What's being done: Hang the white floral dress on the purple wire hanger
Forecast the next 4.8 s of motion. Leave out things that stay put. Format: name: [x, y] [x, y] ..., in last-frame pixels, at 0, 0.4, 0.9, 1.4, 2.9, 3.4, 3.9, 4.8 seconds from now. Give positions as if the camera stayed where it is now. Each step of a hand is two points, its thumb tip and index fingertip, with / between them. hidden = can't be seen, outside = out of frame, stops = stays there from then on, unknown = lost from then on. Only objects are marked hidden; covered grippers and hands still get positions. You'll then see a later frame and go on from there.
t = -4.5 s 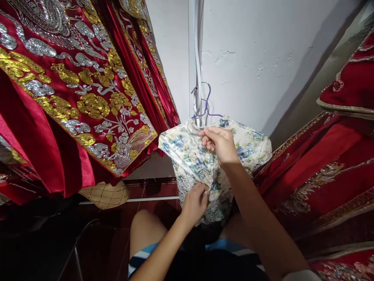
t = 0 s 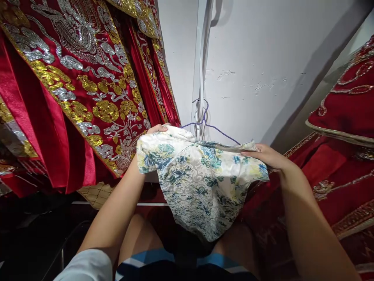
white floral dress: [200, 180] [196, 180] [196, 179] [196, 179] hidden [186, 180] [189, 176] [192, 173]
purple wire hanger: [205, 129] [200, 132] [200, 131] [199, 130] hidden [193, 133] stops

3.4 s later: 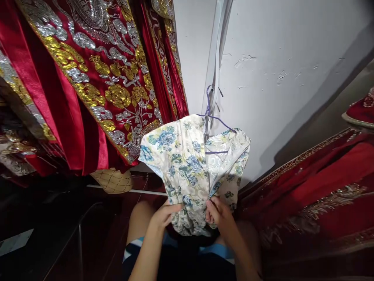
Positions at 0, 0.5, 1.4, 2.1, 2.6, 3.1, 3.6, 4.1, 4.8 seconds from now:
white floral dress: [194, 172] [197, 168] [201, 165] [203, 167] [195, 157] [207, 169] [208, 206] [205, 222] [188, 177]
right hand: [207, 200]/[208, 212] [209, 199]/[205, 211] [209, 137]/[207, 144] [212, 140]/[209, 151] [204, 169]/[206, 181] [210, 188]/[211, 201] [221, 190]/[214, 197] [210, 215]/[212, 209] [210, 149]/[210, 154]

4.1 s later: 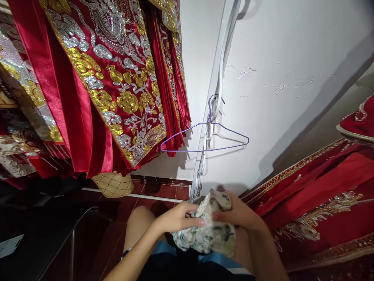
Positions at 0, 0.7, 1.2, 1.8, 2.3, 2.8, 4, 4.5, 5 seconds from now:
white floral dress: [207, 228] [190, 182] [190, 181] [204, 180] [217, 173] [203, 173] hidden [165, 210] [207, 168]
purple wire hanger: [207, 134] [207, 134] [216, 135] [212, 132] [211, 127] [210, 125] hidden [191, 168] [239, 123]
left hand: [204, 220]/[201, 223] [159, 167]/[157, 176] [186, 137]/[184, 139] [180, 131]/[179, 134] [173, 142]/[172, 138] [167, 149]/[163, 138] unknown
right hand: [213, 221]/[214, 215] [212, 154]/[212, 160] [215, 159]/[219, 165] [247, 151]/[250, 148] unknown

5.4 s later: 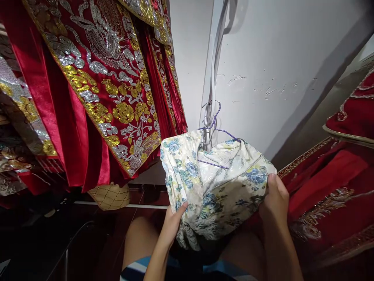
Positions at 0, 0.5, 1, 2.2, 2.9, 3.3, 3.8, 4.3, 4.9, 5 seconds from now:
white floral dress: [212, 183] [195, 178] [195, 180] [204, 171] [202, 167] [205, 169] [222, 184] [219, 224] [209, 216] [204, 207]
left hand: [187, 203]/[186, 196] [192, 210]/[191, 201] [194, 211]/[194, 202] [210, 205]/[210, 211] [192, 136]/[193, 139] [157, 158]/[156, 155] [184, 184]/[185, 183] [233, 213]/[236, 217] [189, 211]/[177, 217] [181, 200]/[173, 204]
right hand: [270, 173]/[259, 171] [210, 199]/[208, 209] [209, 201]/[212, 213] [217, 139]/[217, 146] [211, 163]/[214, 171] [206, 188]/[211, 195] [225, 204]/[229, 216] [233, 202]/[214, 208] [228, 194]/[222, 191] [228, 177]/[221, 164]

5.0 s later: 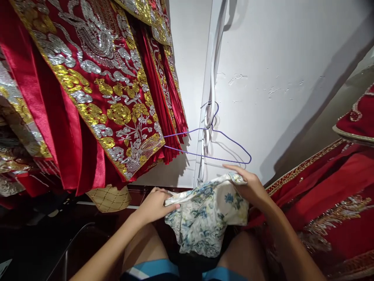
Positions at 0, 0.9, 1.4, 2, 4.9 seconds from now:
white floral dress: [205, 212] [208, 192] [201, 192] [209, 191] hidden
purple wire hanger: [207, 143] [239, 141] [230, 143] [221, 138] hidden
left hand: [180, 204]/[172, 208] [179, 162]/[184, 165] [177, 146]/[182, 149] [184, 146]/[188, 145] unknown
right hand: [229, 181]/[222, 167] [242, 160]/[245, 169] [230, 167]/[237, 177] [253, 158]/[264, 146] [238, 253]/[228, 230]

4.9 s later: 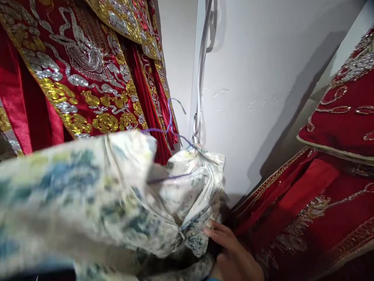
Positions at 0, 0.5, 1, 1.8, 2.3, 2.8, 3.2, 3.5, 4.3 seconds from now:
white floral dress: hidden hidden [182, 202] [184, 191] [192, 188] [194, 189] [191, 180] [191, 187] [193, 189]
right hand: [218, 259]/[210, 237] [236, 237]/[226, 226] [202, 224]/[200, 231] [191, 221]/[189, 242] [189, 214]/[186, 232] [194, 154]/[192, 163] [198, 153]/[193, 164] [197, 157]/[194, 171] [188, 201]/[185, 217]

